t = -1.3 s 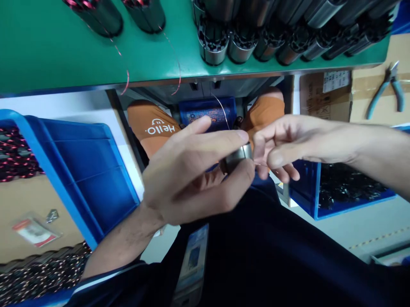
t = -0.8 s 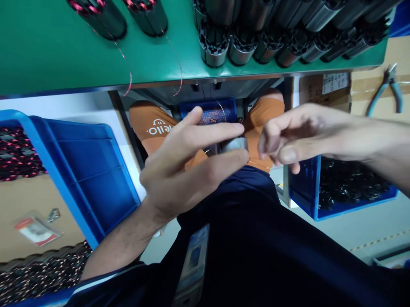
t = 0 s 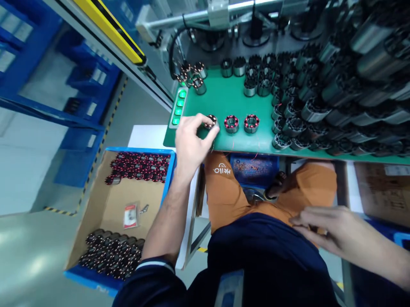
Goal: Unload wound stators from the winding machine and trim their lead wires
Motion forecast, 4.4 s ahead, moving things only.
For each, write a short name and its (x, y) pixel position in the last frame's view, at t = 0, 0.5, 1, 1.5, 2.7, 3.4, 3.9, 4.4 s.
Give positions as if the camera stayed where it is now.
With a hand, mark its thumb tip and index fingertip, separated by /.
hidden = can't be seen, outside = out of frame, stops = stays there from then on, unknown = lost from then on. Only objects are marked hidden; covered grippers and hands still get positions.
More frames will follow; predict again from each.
copper-wound stator: (199, 84) (195, 85) (293, 191) (301, 197) (293, 197) (289, 199) (287, 203) hidden
left hand: (216, 129)/(212, 128) (210, 91)/(198, 86) (300, 207)/(292, 178) unknown
right hand: (298, 227)/(299, 231) (290, 238)/(282, 244) (292, 195)/(282, 167) (302, 194)/(291, 180) (287, 206)/(292, 177) (283, 213)/(286, 176) (298, 202)/(302, 200) (287, 208)/(292, 199)

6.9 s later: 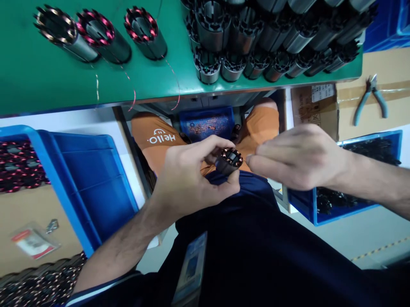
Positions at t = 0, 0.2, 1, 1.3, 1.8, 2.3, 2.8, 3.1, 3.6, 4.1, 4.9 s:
copper-wound stator: (229, 161) (230, 158) (244, 165) (235, 162) (245, 165) (252, 161) (236, 153) (221, 151) (188, 163) (180, 166) (183, 143)
blue-handled wire cutters: (371, 95) (371, 95) (371, 95) (371, 95) (371, 95) (371, 95) (383, 95) (381, 105) (231, 165) (216, 164) (221, 154)
left hand: (228, 167)/(237, 150) (231, 162)/(238, 161) (234, 169)/(250, 176) (234, 166)/(240, 151) (238, 167)/(254, 171) (245, 160)/(259, 171) (249, 162)/(241, 158) (235, 157)/(225, 155) (208, 157)/(192, 164) (200, 165)/(182, 168) (184, 137)/(194, 141)

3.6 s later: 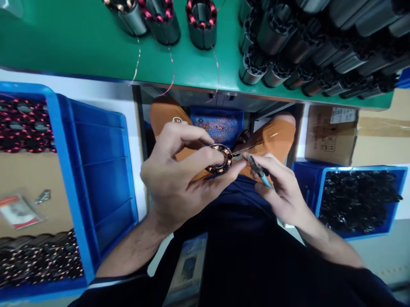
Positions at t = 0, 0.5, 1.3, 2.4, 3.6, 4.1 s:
copper-wound stator: (127, 13) (127, 13) (127, 13) (127, 13) (127, 13) outside
copper-wound stator: (218, 159) (207, 160) (222, 137) (12, 274) hidden hidden
blue-handled wire cutters: (258, 170) (236, 165) (244, 156) (226, 162) (227, 151) (243, 155)
left hand: (238, 157)/(223, 160) (226, 163)/(211, 163) (232, 132)/(229, 138) (46, 241)/(39, 245) (20, 256)/(26, 226) (135, 12)/outside
right hand: (250, 182)/(236, 155) (244, 177)/(222, 151) (246, 155)/(241, 132) (225, 171)/(226, 152) (228, 160)/(222, 140) (247, 164)/(233, 149)

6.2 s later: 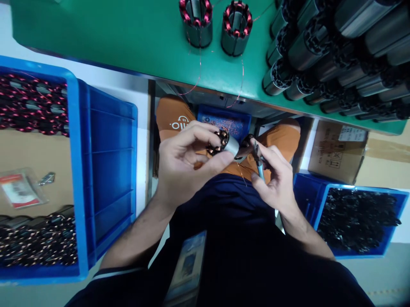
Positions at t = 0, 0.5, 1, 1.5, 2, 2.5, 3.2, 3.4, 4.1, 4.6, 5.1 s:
copper-wound stator: (224, 144) (238, 145) (237, 145) (107, 149) (18, 213) (13, 225) hidden hidden hidden hidden hidden
red-wound stator: (197, 20) (197, 20) (197, 20) (197, 20) hidden hidden (190, 9) (212, 91) (227, 156) (212, 148) (228, 139)
blue-handled wire cutters: (259, 159) (254, 166) (253, 164) (248, 150) hidden hidden (246, 159) (257, 165) (256, 167) (253, 155) (247, 164)
left hand: (239, 156)/(222, 152) (258, 150)/(240, 150) (254, 149)/(236, 149) (86, 167)/(77, 164) (30, 216)/(29, 200) (10, 240)/(41, 209) (212, 37)/(202, 24) (229, 92)/(214, 96) (246, 167)/(238, 165) (235, 156)/(217, 155) (242, 146)/(228, 145)
right hand: (253, 172)/(245, 142) (247, 165)/(247, 140) (244, 167)/(253, 140) (241, 165)/(242, 136) unknown

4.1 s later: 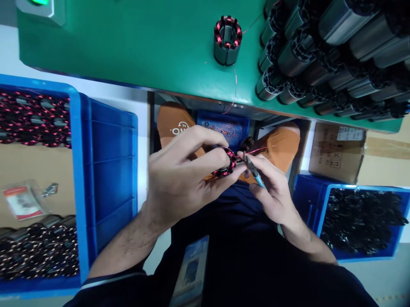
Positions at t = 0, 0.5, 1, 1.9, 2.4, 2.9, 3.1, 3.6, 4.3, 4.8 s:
red-wound stator: (223, 161) (209, 154) (224, 145) (210, 140) outside outside hidden hidden hidden hidden
red-wound stator: (227, 40) (227, 40) (227, 40) (227, 40) (227, 40) (227, 40) (227, 40) (228, 46) (222, 164) (222, 170)
blue-handled wire cutters: (254, 171) (250, 158) (245, 168) (247, 158) (239, 160) (234, 163) (227, 167) (234, 176) (259, 175) (260, 181)
left hand: (243, 172)/(234, 170) (232, 161)/(214, 161) (237, 152)/(224, 151) (226, 138)/(215, 143) outside outside outside (237, 66)/(230, 57) (250, 170)/(229, 176) (247, 176)/(231, 180)
right hand: (250, 184)/(237, 154) (245, 172)/(234, 148) (242, 171)/(237, 143) (241, 168)/(236, 140) (238, 174)/(234, 147) (233, 174)/(229, 153) (227, 174)/(219, 156) (236, 187)/(225, 163) (255, 186)/(243, 153) (256, 189)/(239, 165)

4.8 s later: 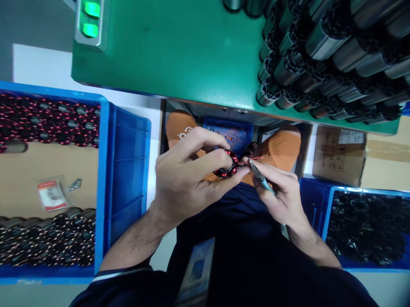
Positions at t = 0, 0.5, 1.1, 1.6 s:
red-wound stator: (225, 164) (217, 171) (239, 229) (217, 148)
blue-handled wire cutters: (261, 177) (254, 188) (262, 220) (242, 166)
left hand: (248, 170)/(234, 171) (232, 182)/(218, 178) (273, 263)/(246, 228) (232, 146)/(221, 150)
right hand: (257, 186)/(241, 161) (251, 192)/(245, 165) (250, 208)/(255, 201) (240, 176)/(232, 151)

